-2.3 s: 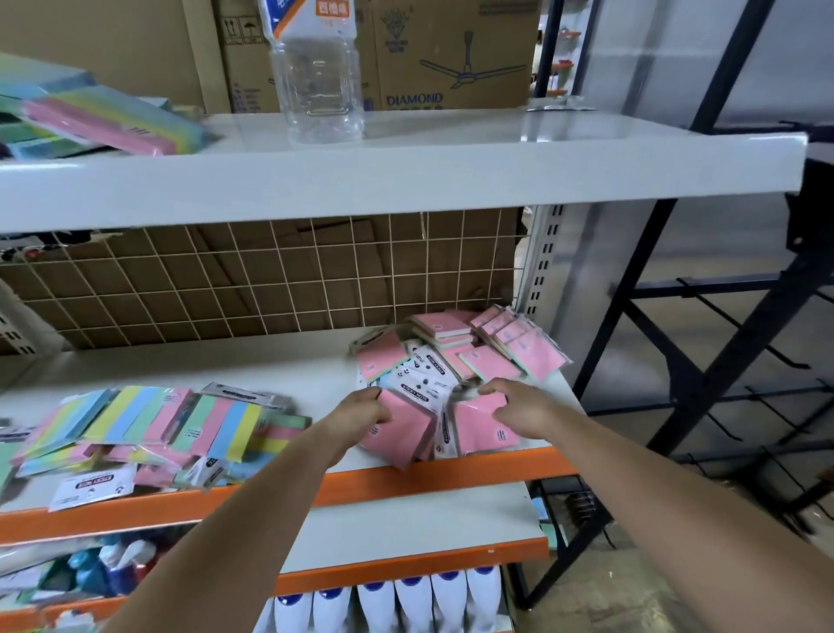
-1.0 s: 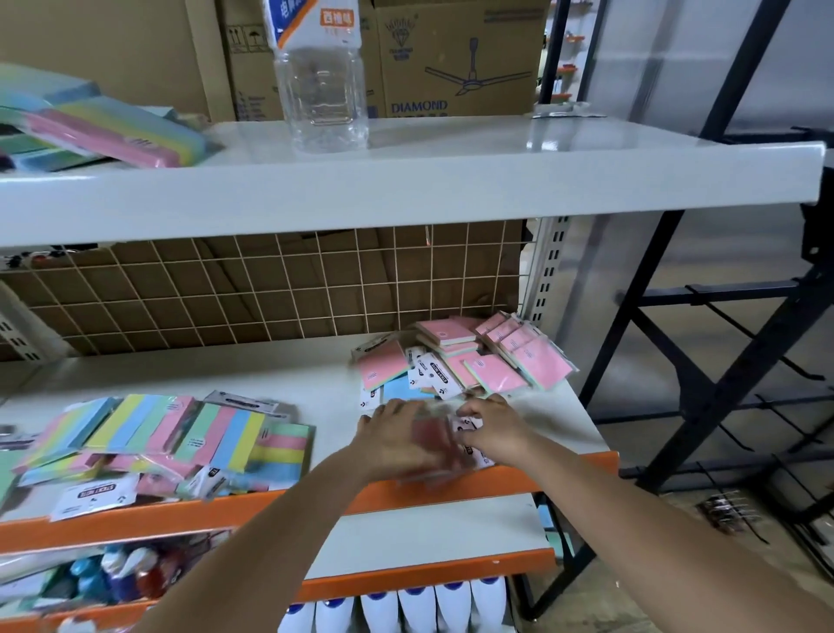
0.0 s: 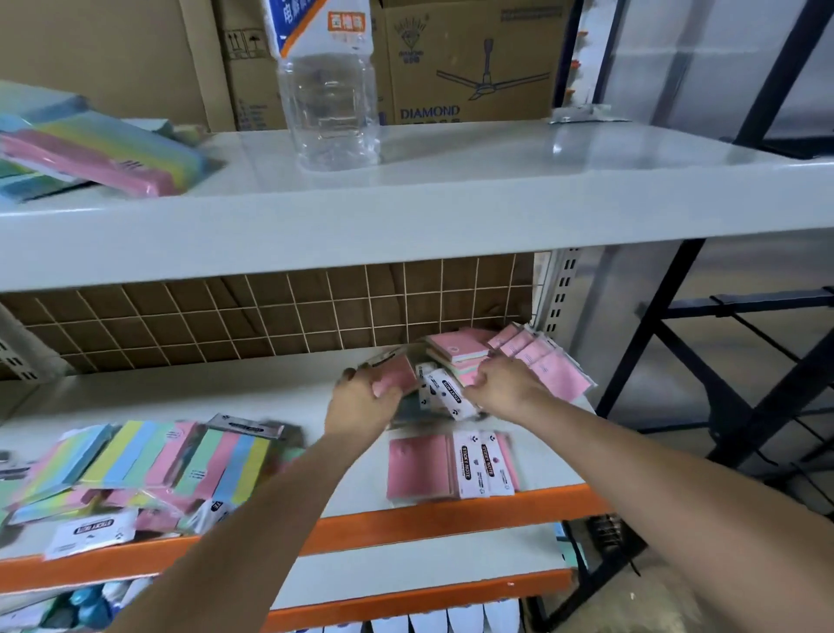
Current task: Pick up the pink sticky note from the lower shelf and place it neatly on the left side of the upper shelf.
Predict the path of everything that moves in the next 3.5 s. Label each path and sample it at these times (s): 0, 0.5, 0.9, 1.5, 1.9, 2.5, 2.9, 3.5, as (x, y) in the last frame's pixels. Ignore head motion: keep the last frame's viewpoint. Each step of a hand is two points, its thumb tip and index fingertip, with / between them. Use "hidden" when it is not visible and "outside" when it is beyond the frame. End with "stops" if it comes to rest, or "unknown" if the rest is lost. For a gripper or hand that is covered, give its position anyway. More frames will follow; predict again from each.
pink sticky note pack: (394, 375) (397, 366) (389, 370) (382, 361) (405, 373) (413, 451) (416, 464) (440, 474)
pink sticky note pack: (459, 345) (454, 336) (460, 338) (458, 334) (447, 350) (501, 411) (508, 452) (502, 449)
left hand: (398, 385)/(380, 383) (417, 364)/(380, 384) (416, 377)/(390, 389) (371, 372)/(364, 365) (408, 376)/(410, 369) (398, 448)/(404, 423) (406, 459)/(408, 447) (430, 462)/(443, 423)
right hand: (465, 388)/(481, 392) (421, 325)/(457, 339) (424, 341)/(468, 347) (473, 333)/(481, 319) (456, 350)/(460, 341) (512, 421)/(510, 387) (521, 462)/(513, 416) (490, 470)/(478, 426)

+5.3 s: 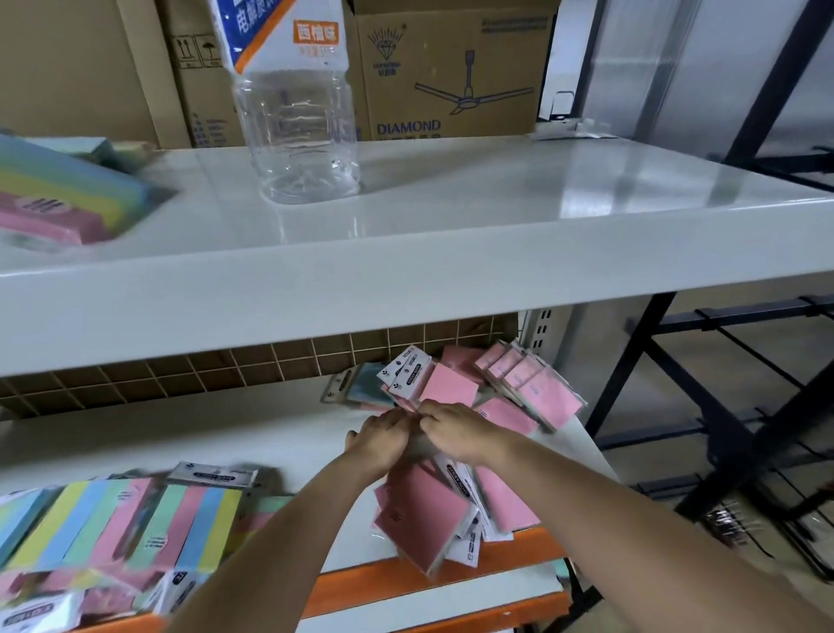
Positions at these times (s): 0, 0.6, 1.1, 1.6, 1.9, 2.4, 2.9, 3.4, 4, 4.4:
pink sticky note pack: (506, 416) (499, 421) (498, 412) (497, 402) (500, 405) (516, 476) (527, 504) (538, 522) stops
pink sticky note pack: (446, 386) (444, 391) (442, 391) (440, 391) (423, 398) (410, 418) (434, 445) (456, 476) (416, 476) (426, 476)
pink sticky note pack: hidden hidden hidden hidden hidden hidden hidden (487, 417) (513, 472) (513, 478)
left hand: (404, 426)/(406, 408) (437, 401)/(422, 413) unknown
right hand: (424, 417)/(422, 426) (501, 422)/(530, 415) unknown

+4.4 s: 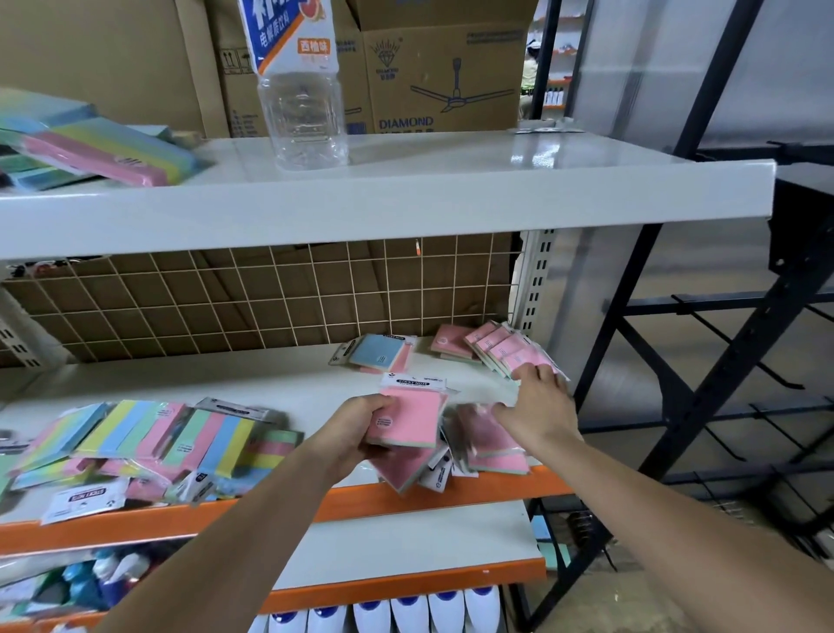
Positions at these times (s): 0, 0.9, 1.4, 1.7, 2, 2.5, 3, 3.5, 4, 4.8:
pink sticky note pack: (407, 416) (403, 434) (411, 423) (406, 423) (406, 436) stops
pink sticky note pack: (485, 428) (469, 419) (469, 425) (470, 424) (471, 436) stops
bunch of pink sticky note packs: (519, 355) (519, 355) (519, 355) (519, 355) (514, 354) (520, 362) (520, 357) (511, 355) (474, 357) (441, 407)
left hand: (393, 402)/(399, 404) (381, 428)/(367, 447) (392, 412)/(373, 422) (393, 401)/(370, 413) (425, 359)/(404, 367) (491, 344)/(492, 338) (516, 355)/(484, 340) (505, 353)/(472, 339) (440, 348)/(454, 356) (393, 410)/(372, 392)
right hand: (497, 403)/(512, 379) (469, 413)/(492, 409) (469, 420)/(496, 408) (474, 412)/(496, 405) (508, 371)/(524, 377) (526, 359)/(551, 382) (514, 360)/(548, 371) (508, 359)/(528, 373) (478, 366)/(496, 358) (463, 409)/(479, 384)

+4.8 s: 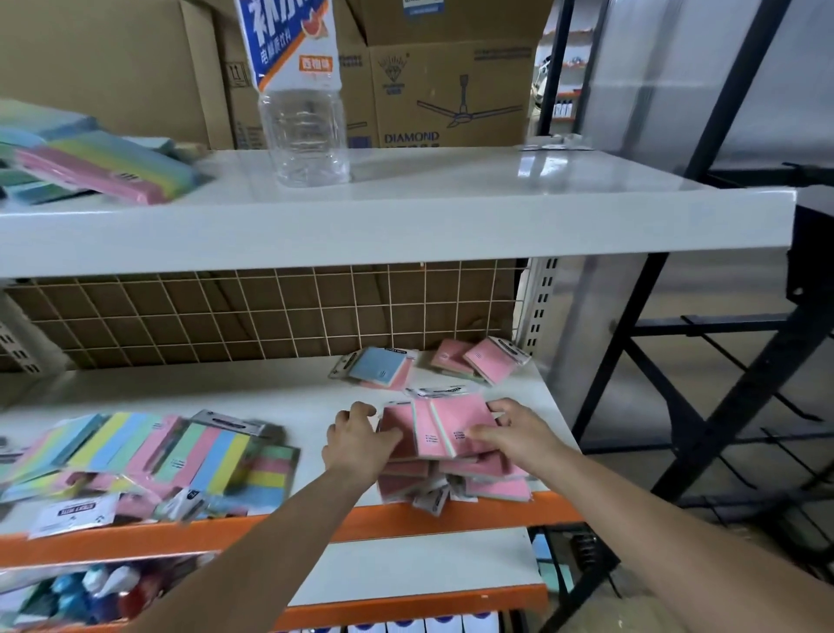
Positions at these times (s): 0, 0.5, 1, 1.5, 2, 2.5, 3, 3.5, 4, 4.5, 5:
bunch of pink sticky note packs: (440, 427) (446, 428) (438, 431) (441, 432) (446, 434) (443, 445) stops
pink sticky note pack: (493, 359) (493, 359) (493, 359) (493, 359) (493, 359) (493, 359) (491, 358) (487, 357) (486, 340) (476, 362) (466, 378)
pink sticky note pack: (452, 355) (452, 355) (452, 355) (452, 355) (452, 355) (454, 357) (460, 355) (460, 367) (455, 353) (419, 362) (401, 370)
left hand: (391, 430)/(370, 410) (428, 418)/(418, 432) (381, 417)/(373, 421) (382, 405)/(364, 407) (404, 355)/(387, 357) (448, 347)/(438, 354) (464, 351)/(469, 361) (462, 364)/(472, 368) (452, 352)/(450, 352) (409, 364)/(409, 365) (387, 374)/(385, 373)
right hand: (463, 432)/(480, 404) (456, 428)/(468, 400) (494, 428)/(498, 410) (480, 425)/(504, 411) (484, 407)/(501, 398) (489, 382)/(503, 390) (494, 357)/(507, 365) (477, 369)/(490, 368) (493, 359)/(498, 359) (490, 375)/(492, 367) (482, 386)/(488, 375)

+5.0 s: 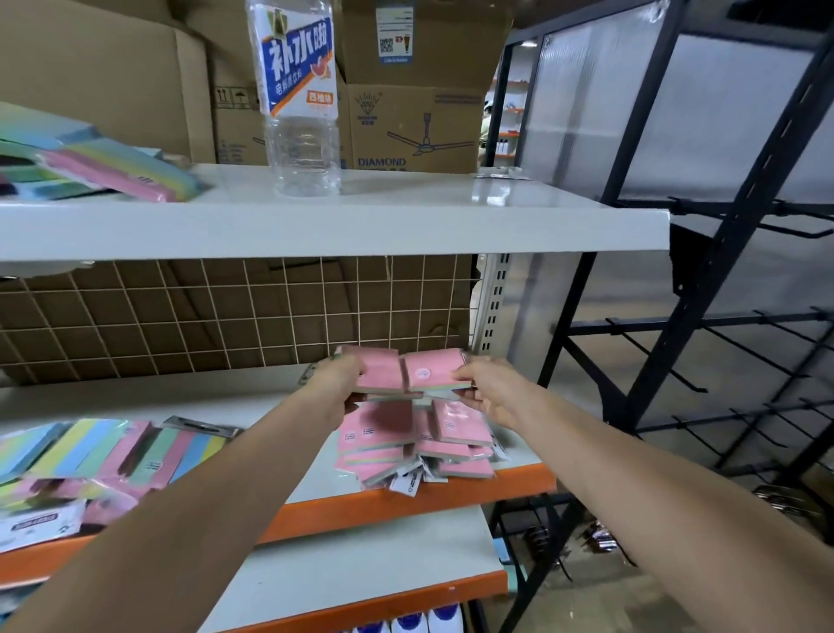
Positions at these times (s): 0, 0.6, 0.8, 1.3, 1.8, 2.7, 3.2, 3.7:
pink sticky note pack: (435, 369) (449, 400) (445, 415) (449, 427) (449, 427) hidden hidden hidden
pink sticky note pack: (374, 368) (358, 388) (357, 390) (370, 390) (330, 397) (321, 456) (322, 464) (320, 469)
pink sticky note pack: hidden (391, 402) (392, 403) (410, 400) (425, 395) (437, 414) stops
left hand: (364, 369)/(362, 369) (345, 393)/(343, 393) (347, 396)/(348, 398) (363, 396)/(363, 397) (316, 398)/(310, 398) (300, 458)/(293, 459) (309, 422)/(302, 414) (319, 375)/(314, 384)
right hand: (448, 377)/(453, 368) (469, 410)/(467, 392) (464, 425)/(475, 418) (423, 379)/(430, 396) (445, 398)/(440, 400) (450, 406)/(460, 395) (437, 383)/(444, 375) (375, 366)/(391, 374)

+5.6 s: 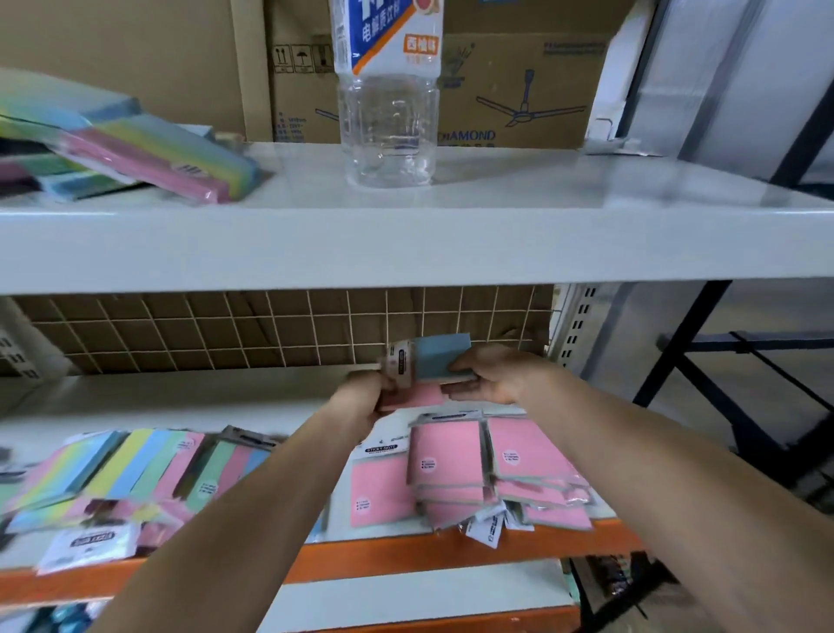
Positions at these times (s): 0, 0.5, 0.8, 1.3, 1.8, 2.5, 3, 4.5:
blue sticky note pack: (438, 356) (456, 366) (470, 359) (453, 378) (354, 393) outside outside outside
pink sticky note pack: (414, 395) (356, 453) (369, 467) (390, 489) (379, 503) hidden hidden hidden
left hand: (388, 396)/(400, 383) (324, 453)/(335, 453) unknown
right hand: (451, 374)/(444, 367) (465, 377)/(458, 372) (476, 373)/(469, 370) (457, 391)/(452, 383) (369, 404)/(364, 396) outside outside outside

